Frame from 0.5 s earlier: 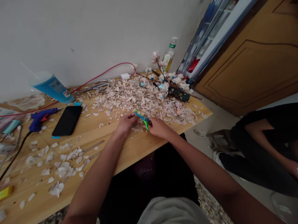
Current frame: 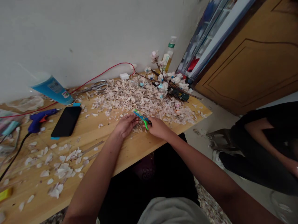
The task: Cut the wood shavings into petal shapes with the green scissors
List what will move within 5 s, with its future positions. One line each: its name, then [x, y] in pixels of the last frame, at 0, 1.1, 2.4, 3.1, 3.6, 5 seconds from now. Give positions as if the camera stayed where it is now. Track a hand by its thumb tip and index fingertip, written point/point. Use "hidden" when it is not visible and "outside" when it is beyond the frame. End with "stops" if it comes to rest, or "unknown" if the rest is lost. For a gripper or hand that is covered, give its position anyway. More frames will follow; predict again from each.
green and blue scissors: [143, 119] [144, 119] [147, 119] [158, 109] [142, 119] [141, 119]
right hand: [147, 125]/[148, 125] [149, 125]/[150, 125] [148, 124]/[150, 128] [151, 118]/[152, 120] [142, 127]/[145, 127] [142, 126]/[143, 126]

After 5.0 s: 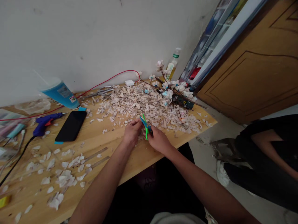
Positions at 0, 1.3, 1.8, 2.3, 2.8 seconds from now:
green and blue scissors: [146, 126] [156, 134] [170, 168] [162, 174] [149, 182]
left hand: [144, 121]/[143, 122] [140, 122]/[142, 121] [142, 138]/[146, 131] unknown
right hand: [147, 133]/[148, 133] [160, 139]/[160, 141] [175, 166]/[172, 168] [172, 196]/[176, 200] [176, 151]/[170, 151]

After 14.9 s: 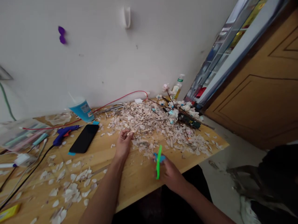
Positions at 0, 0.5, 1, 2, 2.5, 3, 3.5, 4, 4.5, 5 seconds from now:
green and blue scissors: [159, 159] [143, 140] [140, 145] [141, 143] [142, 142] [140, 143] [138, 145] [139, 144] [139, 145] [142, 142]
narrow pale wood shaving: [129, 133] [125, 134] [126, 132] [132, 132] [136, 133] [128, 131] [129, 131] [129, 133] [130, 132] [138, 132]
left hand: [133, 133]/[130, 130] [125, 132]/[125, 130] [127, 132]/[124, 129] [133, 133]/[130, 127] [139, 137]/[138, 130] [128, 132]/[125, 127] [128, 131]/[127, 129] [129, 131]/[127, 128] [131, 132]/[129, 128] [140, 136]/[139, 128]
right hand: [155, 172]/[154, 160] [149, 143]/[148, 134] [145, 151]/[144, 141] [143, 151]/[144, 142] [144, 150]/[145, 141] [144, 150]/[144, 140] [143, 153]/[142, 142] [143, 152]/[143, 143] [143, 153]/[143, 145] [142, 150]/[145, 146]

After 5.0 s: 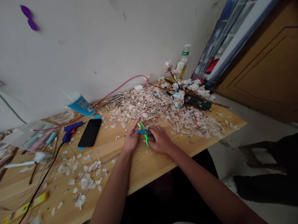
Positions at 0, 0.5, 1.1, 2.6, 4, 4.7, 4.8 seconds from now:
narrow pale wood shaving: [139, 123] [136, 124] [138, 124] [135, 126] [131, 124] stops
left hand: [142, 127]/[140, 118] [138, 126]/[137, 119] [139, 126]/[139, 119] [139, 127]/[137, 123] [131, 124]/[130, 122] [133, 125]/[129, 119] [133, 125]/[129, 119]

